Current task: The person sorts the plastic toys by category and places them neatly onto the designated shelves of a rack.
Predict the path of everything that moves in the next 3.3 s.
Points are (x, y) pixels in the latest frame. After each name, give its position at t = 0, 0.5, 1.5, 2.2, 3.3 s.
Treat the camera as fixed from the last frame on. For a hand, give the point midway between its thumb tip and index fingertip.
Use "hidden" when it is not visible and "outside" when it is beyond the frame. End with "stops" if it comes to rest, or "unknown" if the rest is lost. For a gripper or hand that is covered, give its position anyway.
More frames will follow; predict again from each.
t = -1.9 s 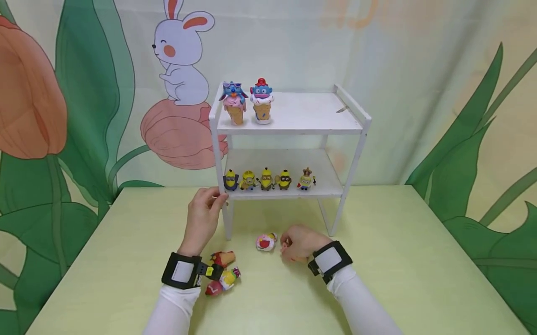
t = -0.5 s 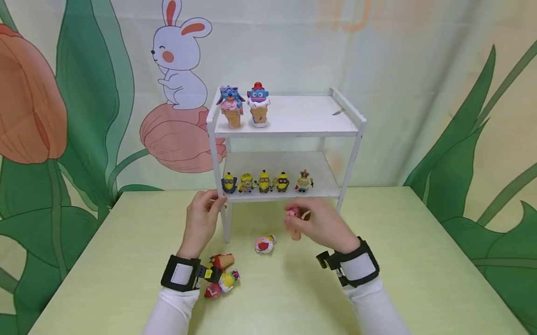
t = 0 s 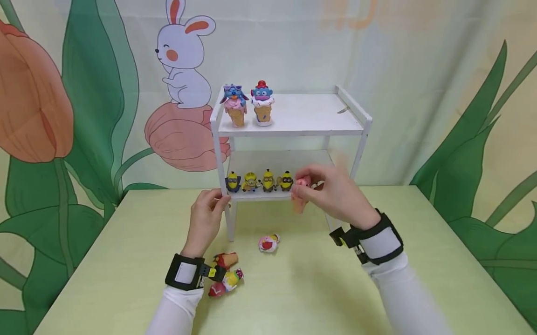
pink bear ice cream cone toy: (300, 195) (304, 117) (289, 106) (290, 106) (293, 105)
right hand: (285, 185) (289, 112) (274, 102) (277, 104) (285, 53)

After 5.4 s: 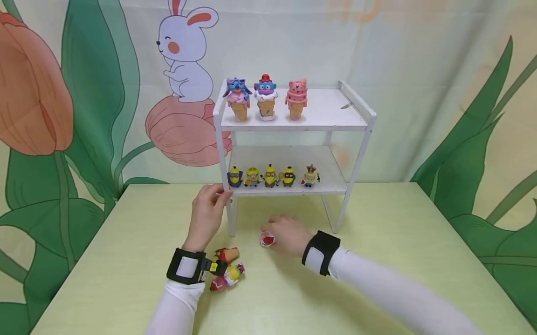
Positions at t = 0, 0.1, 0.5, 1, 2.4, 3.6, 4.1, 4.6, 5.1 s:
short strawberry-topped yellow ice cream toy: (268, 239) (268, 239) (267, 241) (271, 226) (322, 128) (317, 103) stops
right hand: (261, 231) (261, 231) (262, 233) (259, 222) (304, 133) (300, 100) (298, 99) (308, 87) (309, 81)

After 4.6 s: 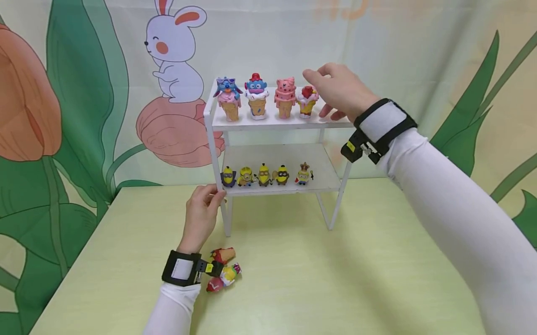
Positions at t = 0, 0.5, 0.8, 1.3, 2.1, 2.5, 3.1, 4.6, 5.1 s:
left hand: (224, 188) (224, 189) (224, 189) (224, 188) (224, 188) (224, 188) (224, 189) (205, 198) (203, 244)
right hand: (299, 86) (299, 79) (278, 120) (243, 199) (257, 222) (304, 196) (344, 162) (330, 168) (329, 168)

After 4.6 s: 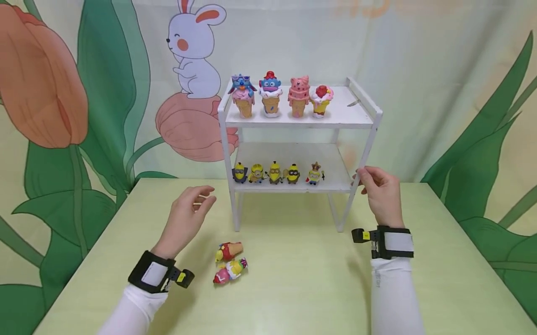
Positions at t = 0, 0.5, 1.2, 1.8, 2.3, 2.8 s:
red alien ice cream cone toy: (229, 250) (229, 250) (230, 250) (230, 249) (246, 238) (325, 151)
left hand: (217, 192) (212, 236) (223, 234) (224, 232) (242, 223) (312, 147)

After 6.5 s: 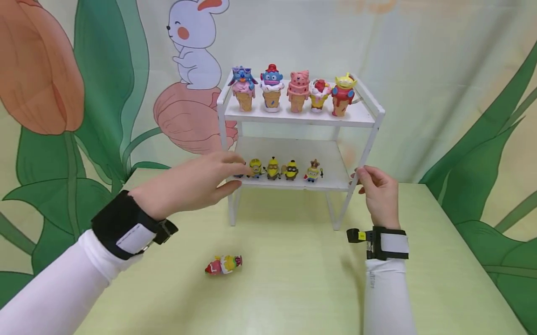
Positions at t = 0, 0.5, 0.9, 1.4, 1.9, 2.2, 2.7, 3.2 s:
tall pink and yellow sundae toy: (224, 265) (224, 265) (224, 265) (225, 265) (226, 262) (228, 259) (240, 233) (282, 170)
left hand: (243, 180) (215, 226) (212, 259) (216, 263) (218, 254) (219, 252) (236, 226) (275, 167)

